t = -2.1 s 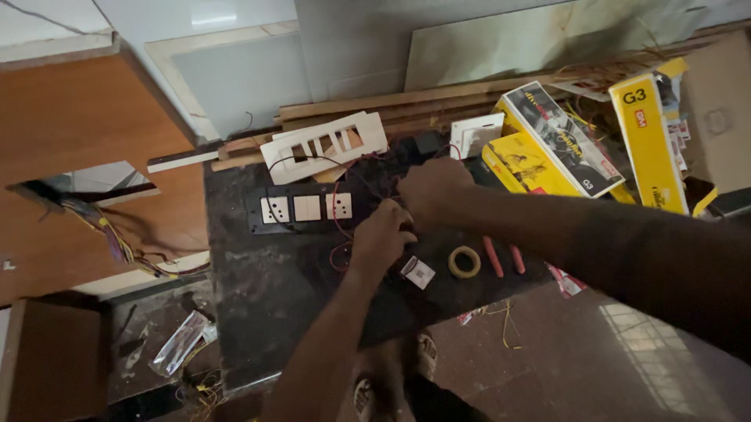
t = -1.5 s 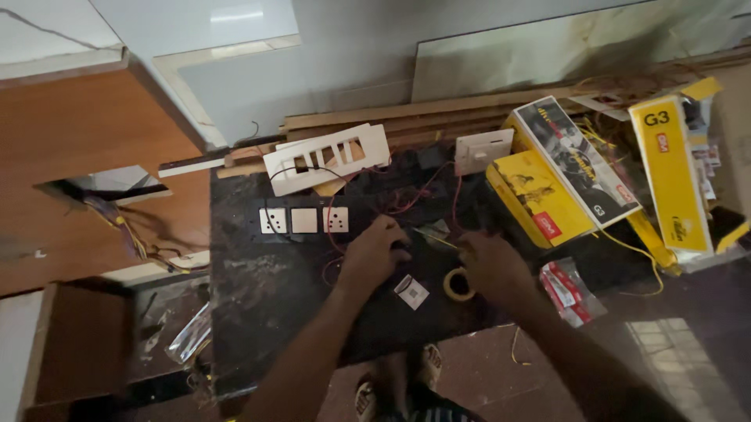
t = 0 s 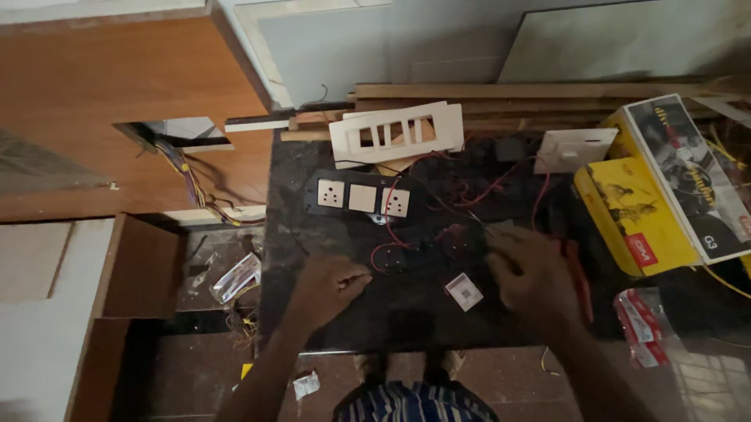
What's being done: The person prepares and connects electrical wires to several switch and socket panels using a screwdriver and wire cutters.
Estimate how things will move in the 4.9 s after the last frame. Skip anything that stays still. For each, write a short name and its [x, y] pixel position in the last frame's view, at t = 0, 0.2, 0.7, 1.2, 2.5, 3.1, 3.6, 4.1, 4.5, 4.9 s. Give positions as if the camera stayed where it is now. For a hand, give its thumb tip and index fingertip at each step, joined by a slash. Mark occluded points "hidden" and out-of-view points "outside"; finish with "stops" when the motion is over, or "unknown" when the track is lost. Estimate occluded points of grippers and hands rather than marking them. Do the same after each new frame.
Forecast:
red-handled pliers: [570, 258] [570, 258] [557, 249] [403, 292] [386, 285] [452, 337] [562, 246] [576, 264] [494, 286] [480, 278]
yellow screwdriver: [485, 230] [521, 268] stops
long black wire: [290, 211] [290, 210] [286, 208] [275, 208] [304, 191] [301, 186] [400, 172] stops
left hand: [367, 280]/[363, 274] [367, 280]/[363, 277] [351, 274]/[352, 265] [345, 247]/[339, 244] [358, 259]/[353, 258] [341, 235]/[341, 232] [349, 243]/[350, 247] [363, 257]/[360, 250] [435, 246]/[427, 233] [442, 257]/[450, 240]
right hand: [495, 259]/[499, 245] [550, 263]/[577, 285] [544, 296]/[554, 269] [411, 326]/[402, 305] [381, 313]/[387, 311] [474, 369]/[451, 361] [546, 267]/[575, 235] [562, 274]/[557, 280] [486, 308]/[478, 312] [478, 307]/[477, 303]

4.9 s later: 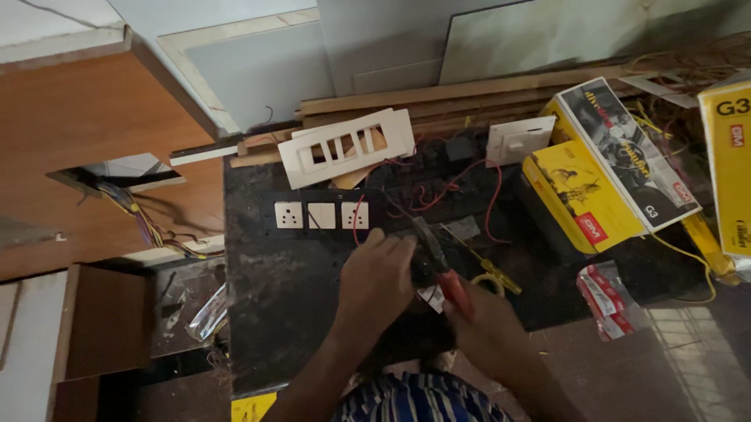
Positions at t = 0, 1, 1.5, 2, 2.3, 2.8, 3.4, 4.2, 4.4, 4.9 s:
red-handled pliers: [446, 275] [450, 276] [461, 256] [498, 226] stops
yellow screwdriver: [487, 265] [487, 265] [487, 265] [487, 265] [487, 265] [472, 244] [441, 244] [439, 241] [424, 262] [441, 243]
short black wire: [413, 240] [410, 247] [417, 261] [424, 275] [429, 283] [418, 311] [418, 297] [419, 276] [417, 273] [417, 267]
left hand: [405, 262]/[411, 243] [446, 272]/[402, 271] [418, 222]/[393, 245] [442, 278]/[423, 260] [436, 290]/[429, 276] [423, 303]/[417, 299] [421, 281]/[420, 274] [409, 276]/[408, 266] [408, 272]/[416, 266] [408, 271]/[410, 266]
right hand: [448, 305]/[448, 300] [454, 299]/[458, 297] [447, 260]/[436, 273] [491, 245]/[515, 231] [481, 262]/[491, 237] [482, 255]/[487, 249] [448, 263]/[451, 253] [428, 284]/[436, 248] [422, 272]/[422, 253] [432, 270]/[433, 273]

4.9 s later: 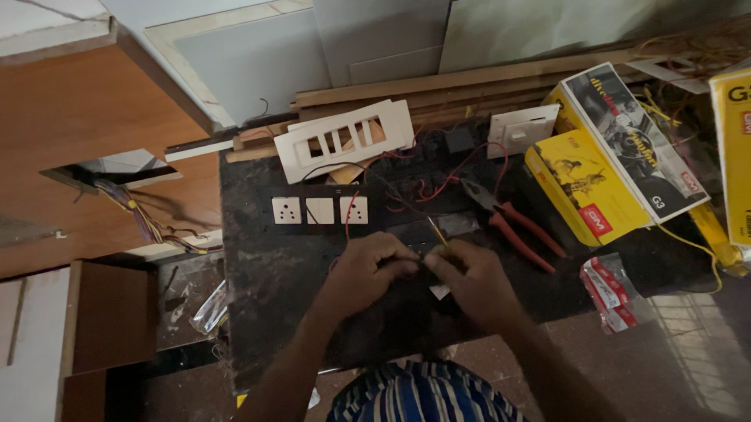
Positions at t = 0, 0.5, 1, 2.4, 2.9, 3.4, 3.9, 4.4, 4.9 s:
yellow screwdriver: [442, 239] [424, 291] [470, 276] [471, 288] [461, 282] [429, 267] [449, 296] [399, 404] [327, 404]
short black wire: [418, 263] [407, 259] [420, 253] [421, 253] [420, 249] [404, 246] hidden hidden hidden
left hand: [408, 268]/[411, 262] [399, 258]/[404, 252] [402, 250]/[409, 249] [414, 259]/[415, 251] [419, 256]/[419, 249] [402, 252]/[393, 250] stops
right hand: [433, 265]/[434, 267] [425, 264]/[429, 241] [436, 250]/[437, 257] [436, 252]/[429, 253] [433, 246]/[433, 248] [430, 242]/[441, 229] [476, 263]/[470, 230] [454, 264]/[459, 252] [437, 260]/[444, 255]

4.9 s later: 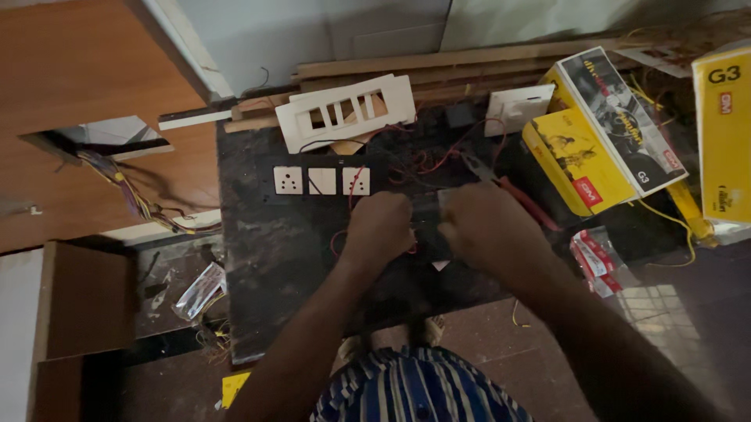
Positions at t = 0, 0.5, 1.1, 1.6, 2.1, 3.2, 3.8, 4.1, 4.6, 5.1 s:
left hand: [404, 230]/[399, 222] [404, 225]/[402, 216] [411, 227]/[404, 215] [403, 223]/[398, 218] [404, 225]/[397, 221] [406, 227]/[400, 227] [406, 226]/[400, 222] [409, 227]/[404, 225] [411, 230]/[409, 233] [415, 287]/[410, 222]
right hand: [444, 230]/[450, 226] [430, 216]/[442, 206] [430, 219]/[442, 205] [438, 223]/[446, 208] [437, 219]/[442, 209] [440, 220]/[450, 214] [438, 222]/[444, 208] [434, 222]/[443, 213] [436, 225]/[446, 212] [442, 216]/[443, 204]

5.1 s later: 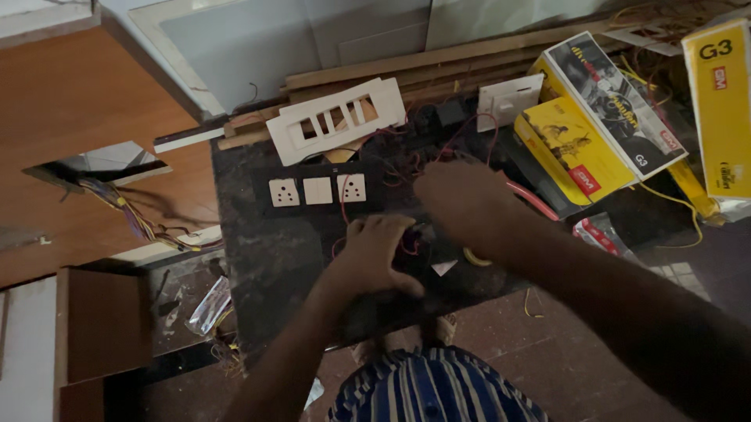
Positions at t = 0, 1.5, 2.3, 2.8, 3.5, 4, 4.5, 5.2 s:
yellow screwdriver: hidden hidden [433, 189] [445, 188] [463, 181] [475, 176] [459, 186] [444, 179]
black socket panel with red wire loops: [397, 240] [403, 221] [400, 221] [402, 222] [402, 217] [409, 217] [392, 216] [392, 216]
left hand: [418, 287]/[408, 222] [431, 249]/[420, 195] [426, 248]/[416, 194] [425, 245]/[413, 193] [425, 244]/[415, 193] [429, 242]/[420, 186] [519, 344]/[509, 298] [554, 325]/[536, 302]
right hand: [438, 215]/[439, 202] [441, 190]/[444, 182] [451, 206]/[463, 200] [450, 197]/[474, 198] [452, 204]/[457, 198] [482, 186]/[491, 183] [463, 204]/[472, 194] [456, 187]/[462, 172]

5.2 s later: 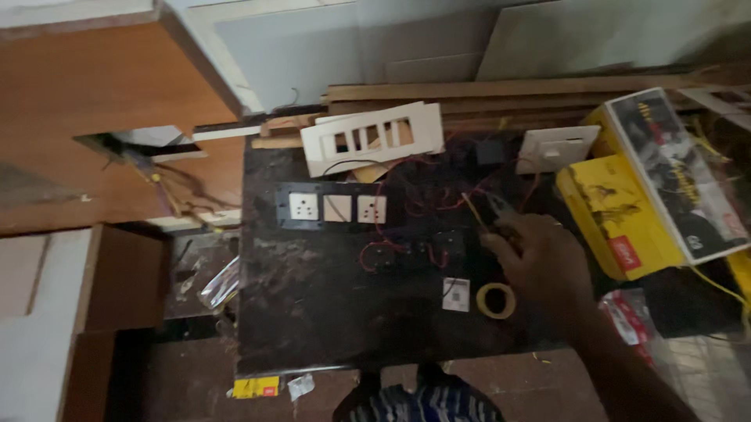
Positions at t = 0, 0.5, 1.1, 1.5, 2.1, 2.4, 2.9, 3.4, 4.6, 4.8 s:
red-handled pliers: [507, 213] [535, 235] [554, 245] [390, 308] [333, 299] [334, 302] [338, 301] [335, 313] [558, 267] [558, 267]
yellow screwdriver: [482, 225] [493, 267] stops
long black wire: [347, 162] [347, 162] [363, 159] [360, 167] [345, 172] [343, 176] [348, 179] [340, 181] [420, 121] [390, 140]
left hand: outside/[552, 410] [481, 320]/[472, 317] [362, 213]/[356, 205] [348, 216]/[343, 201] [336, 220]/[329, 216] [329, 221]/[329, 224] [329, 220]/[330, 222] [311, 204]/[317, 210] [371, 189]/[379, 182] [300, 194]/[327, 204]
right hand: [493, 239]/[503, 224] [529, 244]/[551, 242] [542, 253]/[553, 252] [395, 310]/[389, 300] [339, 296]/[334, 293] [337, 292]/[336, 298] [339, 287]/[334, 300] [334, 308]/[334, 316] [467, 265]/[481, 221] [443, 242]/[447, 238]

